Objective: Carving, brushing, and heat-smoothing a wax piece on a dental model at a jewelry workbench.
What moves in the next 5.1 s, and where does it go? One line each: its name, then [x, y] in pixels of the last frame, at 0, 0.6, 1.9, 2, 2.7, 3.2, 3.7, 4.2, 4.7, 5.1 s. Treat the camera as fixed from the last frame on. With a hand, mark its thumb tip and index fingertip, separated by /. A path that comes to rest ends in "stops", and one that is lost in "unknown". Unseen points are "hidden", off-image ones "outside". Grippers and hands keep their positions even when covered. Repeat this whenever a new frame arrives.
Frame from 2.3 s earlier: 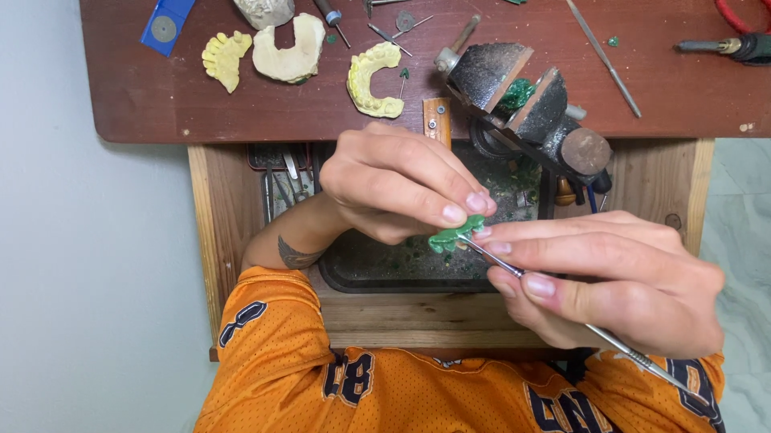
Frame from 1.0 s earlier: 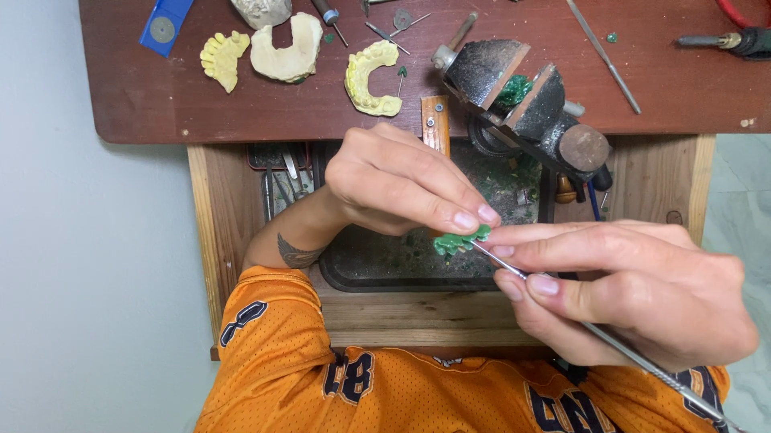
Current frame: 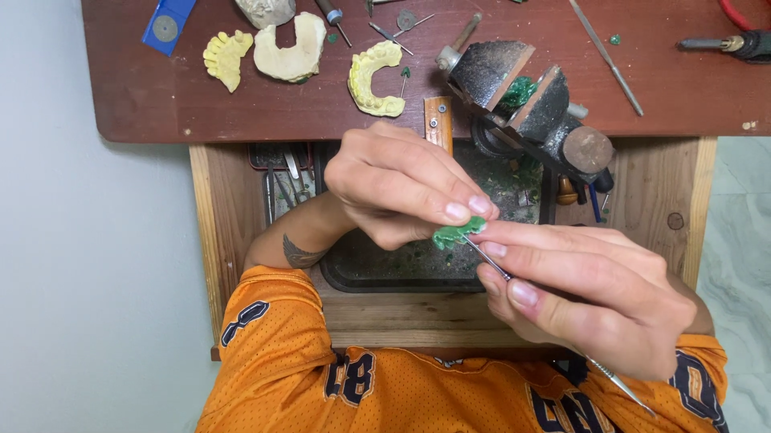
steel wax carving tool: [558, 325] [590, 327] [611, 296] [613, 305] [612, 296] [596, 317] [604, 334] [582, 332] [600, 334] [595, 338]
left hand: [467, 220]/[460, 220] [470, 214]/[460, 216] [468, 213]/[460, 218] [471, 214]/[462, 222] [460, 226]/[455, 230] [469, 219]/[469, 222] [471, 217]/[476, 216] [467, 222]/[465, 218] [468, 223]/[468, 221] [476, 218]/[477, 219]
right hand: [478, 284]/[512, 297] [489, 268]/[535, 292] [499, 271]/[564, 277] [499, 274]/[570, 286] [491, 270]/[558, 275] [486, 269]/[534, 287] [499, 267]/[552, 305] [487, 271]/[526, 302] [499, 266]/[546, 304] [494, 270]/[533, 301]

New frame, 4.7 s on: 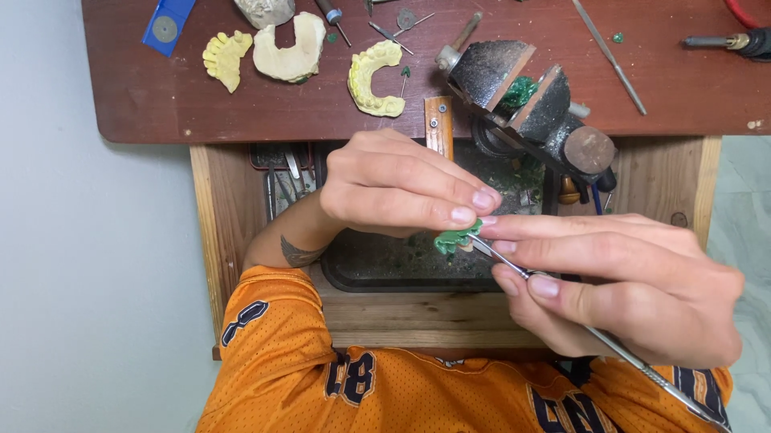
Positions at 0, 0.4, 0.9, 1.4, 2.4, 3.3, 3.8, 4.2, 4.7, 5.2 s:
steel wax carving tool: [599, 336] [593, 340] [598, 334] [575, 339] [615, 300] [612, 325] [595, 329] [598, 332] [604, 324] [566, 324]
left hand: [466, 223]/[465, 222] [473, 219]/[475, 220] [470, 223]/[470, 222] [467, 220]/[470, 222] [471, 221]/[469, 224] [483, 223]/[476, 218] [466, 214]/[468, 216] stops
right hand: [497, 267]/[544, 306] [492, 271]/[531, 303] [490, 275]/[532, 303] [486, 281]/[523, 305] [500, 268]/[563, 279] [497, 272]/[554, 294] [490, 262]/[532, 296] [492, 269]/[535, 299] [482, 264]/[536, 288] [482, 275]/[516, 298]

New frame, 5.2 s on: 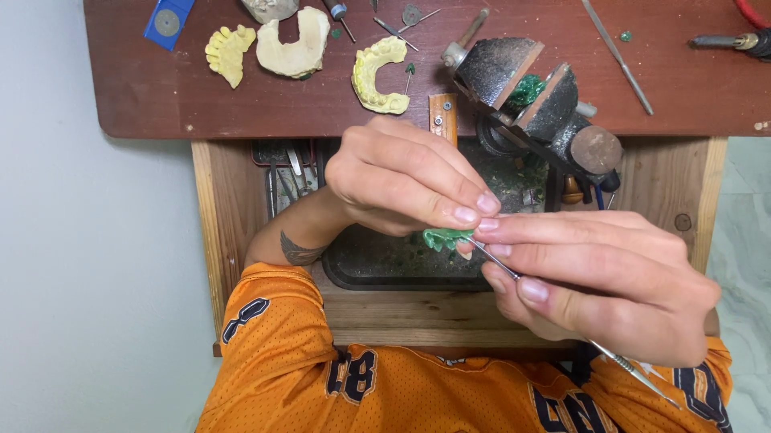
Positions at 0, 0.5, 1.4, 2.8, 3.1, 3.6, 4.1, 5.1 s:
green wax teeth piece: [446, 238] [448, 240] [458, 231] [462, 224] [455, 227] [456, 226] [453, 230] [458, 233]
steel wax carving tool: [572, 326] [605, 324] [598, 325] [587, 326] [595, 324] [591, 330] [579, 325] [583, 326]
left hand: [471, 219]/[469, 221] [470, 224]/[471, 224] [478, 233]/[474, 216] [479, 218]/[471, 205] [473, 225]/[468, 213] [475, 233]/[467, 216] [474, 227]/[465, 215] [477, 215]/[467, 216]
right hand: [486, 275]/[522, 299] [494, 270]/[537, 290] [504, 263]/[544, 286] [495, 252]/[539, 287] [498, 263]/[539, 290] [490, 261]/[523, 292] stops

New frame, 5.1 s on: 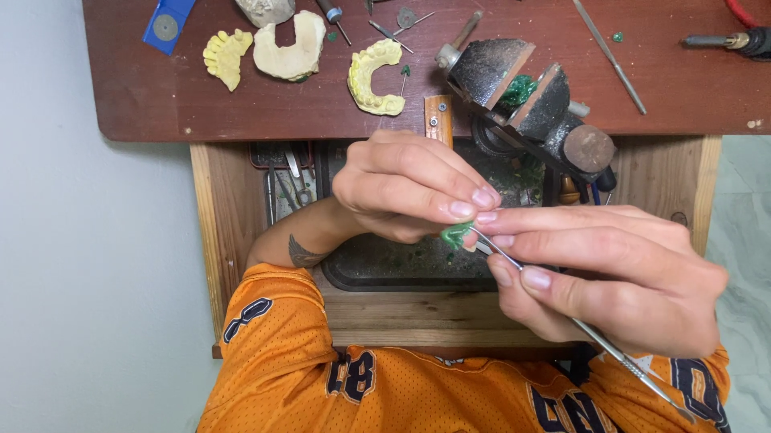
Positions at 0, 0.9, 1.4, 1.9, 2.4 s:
steel wax carving tool: [579, 324] [564, 329] [564, 330] [565, 330] [572, 330]

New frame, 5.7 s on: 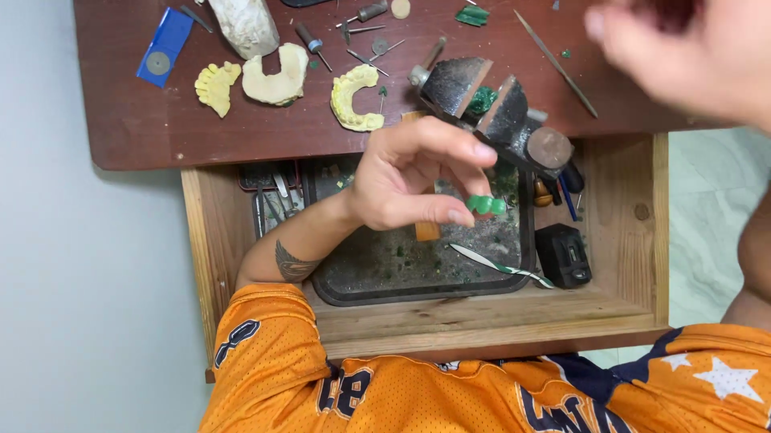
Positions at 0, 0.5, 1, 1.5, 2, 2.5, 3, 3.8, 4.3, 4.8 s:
green wax teeth piece: [485, 206] [491, 209] [507, 210] [496, 188] [495, 158] [440, 181] stops
black dusting brush: hidden hidden hidden [561, 179] [545, 237] [479, 223] [461, 232] [472, 203] [458, 232] [473, 211]
left hand: [464, 220]/[477, 156] [485, 225]/[487, 204] [490, 226]/[507, 201] [480, 200]/[502, 167] [477, 185]/[499, 136] [425, 199]/[430, 166] [421, 201]/[428, 169] [418, 203]/[426, 174] stops
right hand: [608, 18]/[624, 21] [591, 186]/[589, 172] [567, 202]/[571, 191] [576, 204]/[585, 200] [570, 252]/[576, 238] [498, 241]/[495, 227] [483, 254]/[466, 238] [487, 221]/[476, 210] [475, 258]/[461, 240] [480, 238]/[473, 221]

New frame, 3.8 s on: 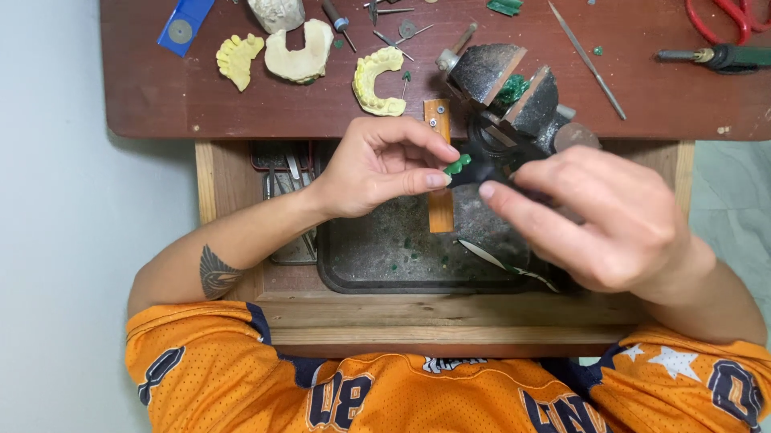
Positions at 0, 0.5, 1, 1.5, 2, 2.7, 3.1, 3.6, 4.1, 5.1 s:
green wax teeth piece: [457, 165] [456, 166] [456, 168] [451, 167] [433, 185] [432, 188] [435, 195] [444, 170] [449, 183] [442, 176]
black dusting brush: [492, 178] [475, 208] [491, 187] [489, 182] [518, 198] [499, 193] [467, 195] [466, 203] [459, 237] [465, 221]
left hand: [434, 186]/[445, 156] [434, 186]/[444, 157] [436, 188]/[444, 161] [436, 188]/[440, 158] [418, 187]/[432, 171] [411, 195]/[417, 172] [424, 193]/[421, 168] [425, 195]/[427, 170] [429, 198]/[433, 173] [426, 197]/[425, 177]
right hand: [505, 197]/[495, 185] [491, 234]/[478, 215] [497, 214]/[491, 196] [499, 205]/[487, 192] [515, 208]/[529, 208] [497, 207]/[516, 213] [468, 214]/[484, 213] [471, 221]/[489, 222] [474, 250]/[483, 249] [470, 231]/[491, 236]

